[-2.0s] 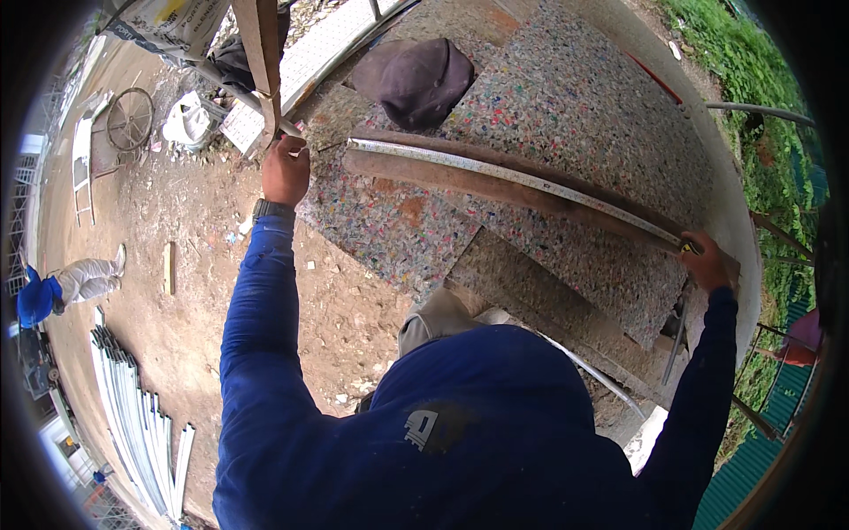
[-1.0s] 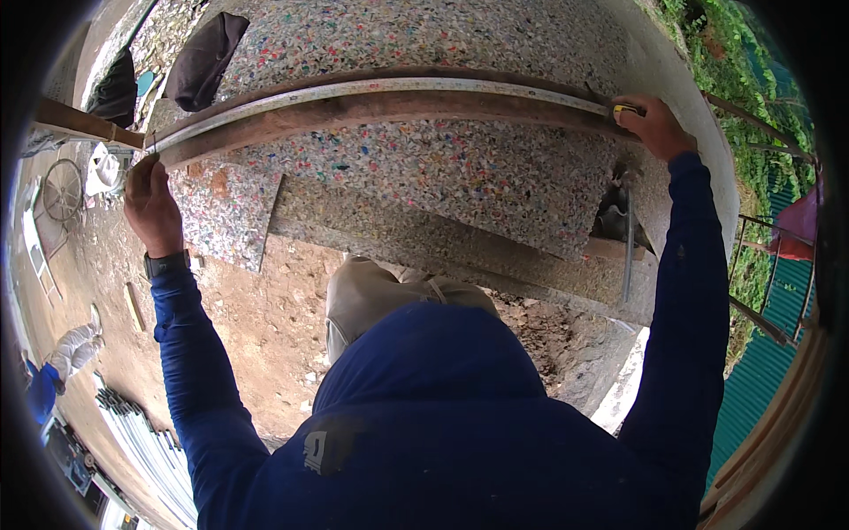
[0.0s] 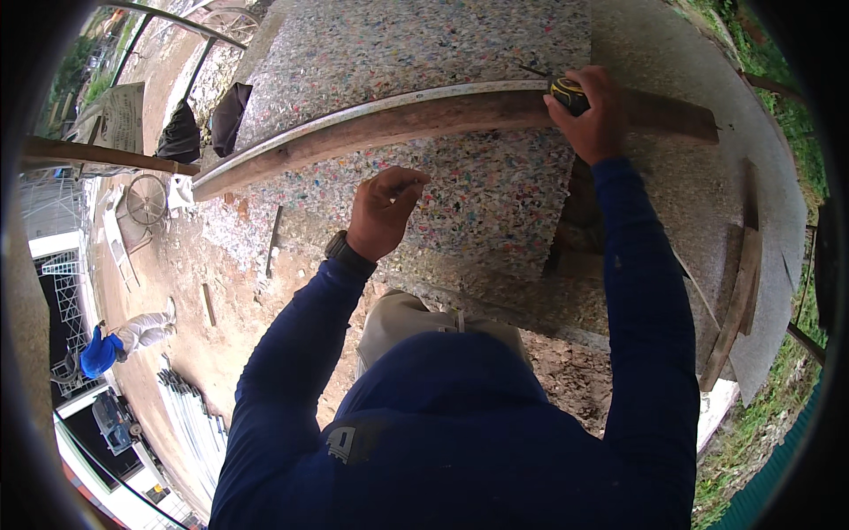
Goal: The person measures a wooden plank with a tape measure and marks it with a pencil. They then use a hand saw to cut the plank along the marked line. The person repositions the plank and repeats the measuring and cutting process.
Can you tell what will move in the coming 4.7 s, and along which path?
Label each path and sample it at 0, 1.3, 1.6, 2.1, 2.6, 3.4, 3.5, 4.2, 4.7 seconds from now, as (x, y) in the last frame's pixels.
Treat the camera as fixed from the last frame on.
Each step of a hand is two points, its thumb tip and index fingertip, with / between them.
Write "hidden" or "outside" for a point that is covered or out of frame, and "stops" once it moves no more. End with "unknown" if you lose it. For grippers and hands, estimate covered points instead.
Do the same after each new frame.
small thin pencil: (424, 183) (406, 106) (406, 105) (407, 106) (413, 111) (407, 110) (407, 109) (382, 184) (367, 237)
left hand: (417, 193)/(422, 186) (426, 97)/(431, 92) (426, 98)/(431, 93) (424, 98)/(431, 93) (427, 101)/(432, 98) (423, 101)/(431, 97) (423, 101)/(431, 96) (458, 189)/(467, 190) (364, 238)/(370, 237)

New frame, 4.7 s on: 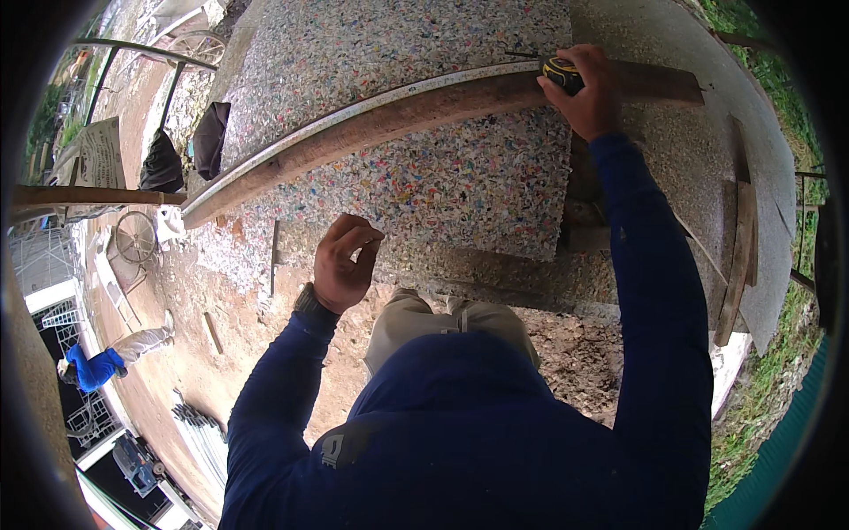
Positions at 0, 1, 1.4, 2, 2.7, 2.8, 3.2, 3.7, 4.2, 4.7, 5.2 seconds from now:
long wooden plank: (411, 113) (411, 113) (411, 113) (411, 113) (411, 113) (411, 113) (411, 113) (411, 113) (464, 181) (493, 190) (463, 171)
yellow and black tape measure: (561, 74) (307, 207) (506, 232) (622, 204) (604, 196) stops
small thin pencil: (375, 240) (246, 282) (287, 271) (365, 252) (501, 276) (516, 280) hidden hidden hidden hidden hidden
left hand: (372, 241)/(379, 239) (243, 282)/(243, 280) (274, 256)/(267, 254) (368, 261)/(366, 256) (502, 285)/(504, 278) (511, 289)/(518, 282) (505, 251)/(540, 210) (456, 167)/(473, 141) (444, 10)/outside outside outside
right hand: (542, 77)/(558, 53) (281, 221)/(303, 197) (522, 209)/(514, 220) (641, 199)/(625, 201) (510, 295)/(517, 292) (521, 292)/(526, 287) (610, 238)/(607, 248) (650, 183)/(658, 180) (503, 82)/(513, 70) (493, 82)/(505, 75) (510, 74)/(518, 66)

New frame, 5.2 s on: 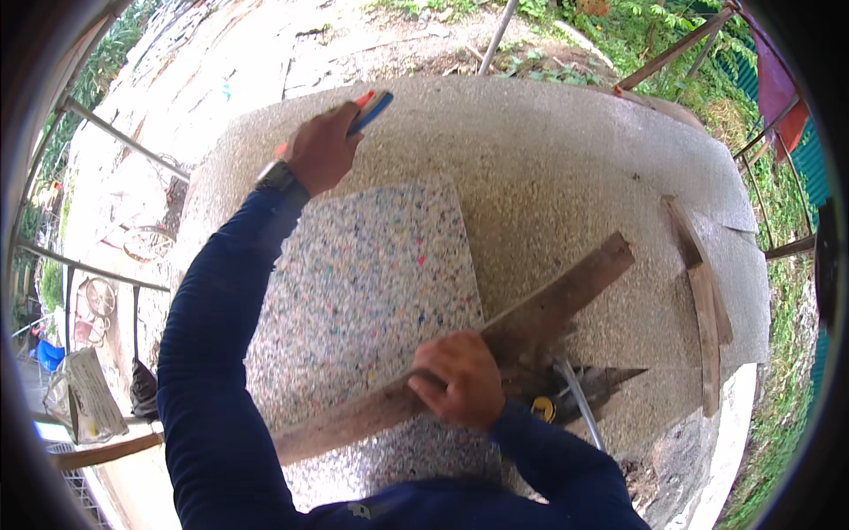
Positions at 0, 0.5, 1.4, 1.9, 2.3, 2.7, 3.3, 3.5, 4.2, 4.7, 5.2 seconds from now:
long wooden plank: (418, 387) (368, 333) (368, 333) (368, 333) (368, 333) (368, 333) (385, 319) (439, 352) (454, 366) (459, 370) (462, 370)
hand saw with blue handle: (358, 117) (468, 507) outside outside outside (540, 518) (583, 487) (602, 477) (642, 499) (550, 479) (530, 489)
orange saw blade guard: (356, 105) (471, 458) (278, 459) (246, 418) (148, 273) (248, 349) (277, 411) stops
left hand: (355, 137)/(357, 113) (458, 508)/(448, 503) (229, 444)/(265, 453) (144, 352)/(161, 362) (76, 262)/(85, 250) (303, 333)/(308, 314) (343, 417)/(319, 378) (398, 436)/(396, 400) (463, 440)/(467, 405) (467, 442)/(473, 407) (468, 443)/(487, 410)
right hand: (416, 378)/(423, 363) (472, 499)/(447, 467) outside outside outside outside outside/(578, 520) (584, 528)/(594, 508) outside/(619, 504) (537, 520)/(553, 488) (524, 521)/(540, 489)

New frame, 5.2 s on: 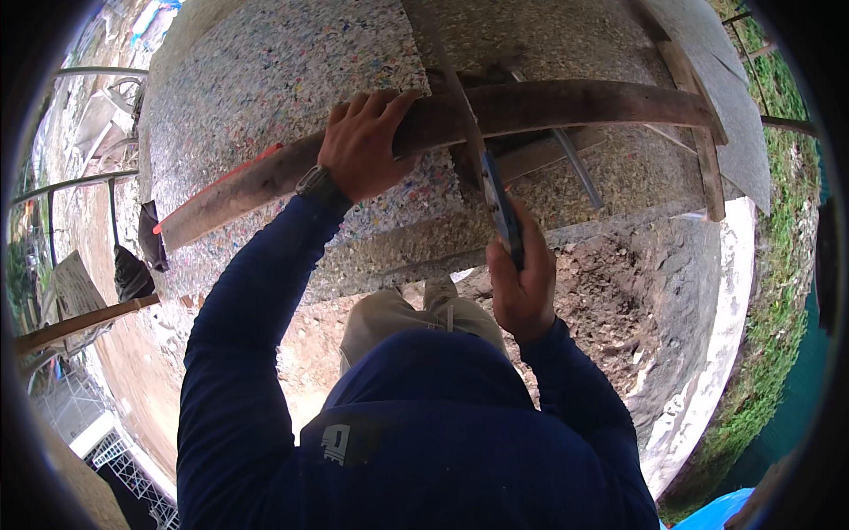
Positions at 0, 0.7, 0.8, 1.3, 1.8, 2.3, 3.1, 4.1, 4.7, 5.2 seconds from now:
long wooden plank: (414, 125) (426, 114) (424, 113) (421, 107) (407, 117) (414, 105) (420, 111) (412, 113) stops
hand saw with blue handle: (467, 117) (464, 124) (466, 129) (482, 167) (446, 73) (479, 189) (472, 128) (494, 201) (493, 195) (440, 60)
left hand: (410, 153)/(416, 89) (419, 147)/(446, 94) (422, 144)/(448, 93) (427, 139)/(452, 89) (426, 146)/(438, 85) (426, 141)/(410, 91) (418, 144)/(409, 89) (424, 144)/(448, 94) stops
right hand: (495, 244)/(509, 196) (487, 238)/(498, 202) (488, 234)/(498, 200) (506, 281)/(519, 248) (479, 153)/(485, 134) (507, 306)/(520, 271) (497, 245)/(509, 208) (513, 314)/(526, 279) (515, 317)/(527, 281) (478, 151)/(487, 125)

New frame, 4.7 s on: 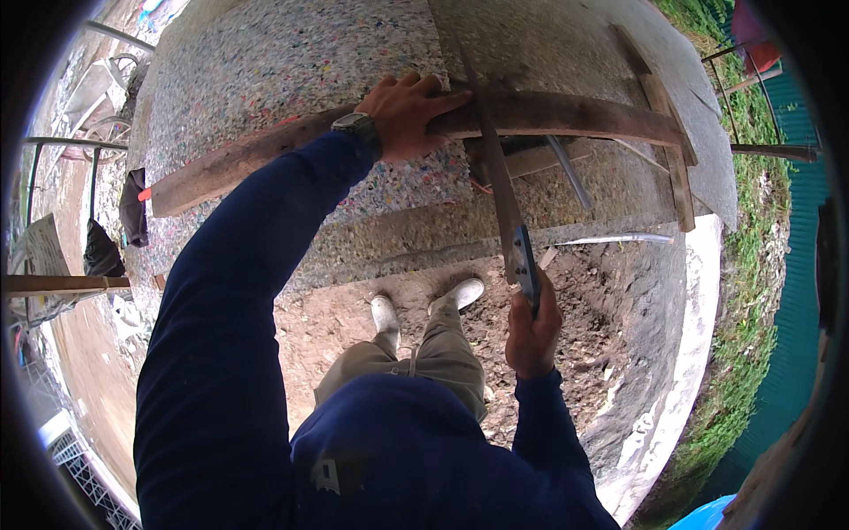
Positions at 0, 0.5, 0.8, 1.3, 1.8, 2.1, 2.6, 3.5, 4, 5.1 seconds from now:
long wooden plank: (418, 117) (415, 116) (408, 118) (403, 120) (394, 123) (401, 118) (385, 121) (400, 111) (399, 116) (402, 118)
hand saw with blue handle: (501, 185) (473, 61) (502, 179) (469, 48) (516, 208) (477, 60) (495, 128) (480, 67) (484, 69) (523, 229)
left hand: (439, 138)/(468, 95) (439, 136)/(468, 95) (441, 131)/(453, 78) (446, 140)/(440, 95) (446, 141)/(437, 98) (448, 136)/(441, 94) (443, 135)/(439, 92) (448, 127)/(446, 85) stops
right hand: (520, 300)/(529, 267) (496, 141)/(502, 123) (519, 294)/(528, 266) (491, 103)/(499, 96) (532, 319)/(537, 289) (501, 130)/(511, 118) (517, 213)/(526, 194) (502, 139)/(515, 130) (507, 135)/(515, 131) (520, 328)/(532, 301)

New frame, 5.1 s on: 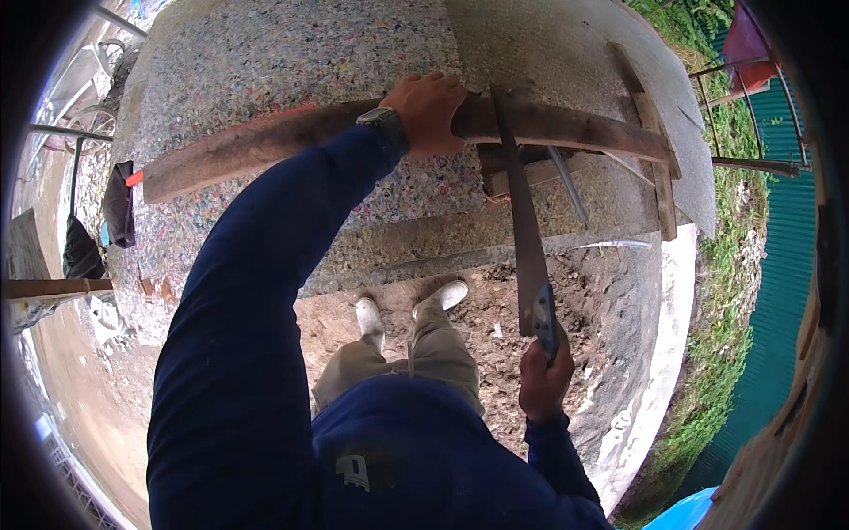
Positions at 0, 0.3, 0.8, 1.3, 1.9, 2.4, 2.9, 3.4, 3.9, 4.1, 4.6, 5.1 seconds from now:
long wooden plank: (411, 119) (415, 94) (438, 125) (433, 120) (431, 119) (398, 125) (390, 123) (387, 125) (399, 121) (396, 127) (402, 121) (401, 120)
hand saw with blue handle: (527, 232) (523, 200) (513, 251) (524, 245) (500, 83) (500, 110) (537, 231) (523, 190) (499, 106) (533, 236) (512, 167) (496, 82)
left hand: (457, 136)/(460, 88) (449, 112)/(449, 67) (444, 148)/(454, 98) (458, 140)/(450, 96) (461, 142)/(453, 97) (457, 146)/(453, 103) (465, 142)/(459, 100) (460, 141)/(454, 98) (458, 141)/(451, 97) (461, 147)/(456, 102) (455, 141)/(451, 96) (462, 144)/(458, 97)
right hand: (525, 325)/(533, 299) (536, 302)/(548, 272) (539, 379)/(537, 345) (540, 369)/(541, 341) (521, 139)/(516, 132) (530, 174)/(525, 173) (563, 345)/(556, 317) (556, 289)/(547, 276) (527, 169)/(518, 178) (565, 347)/(555, 316) (535, 254)/(528, 236) (523, 148)/(515, 156)

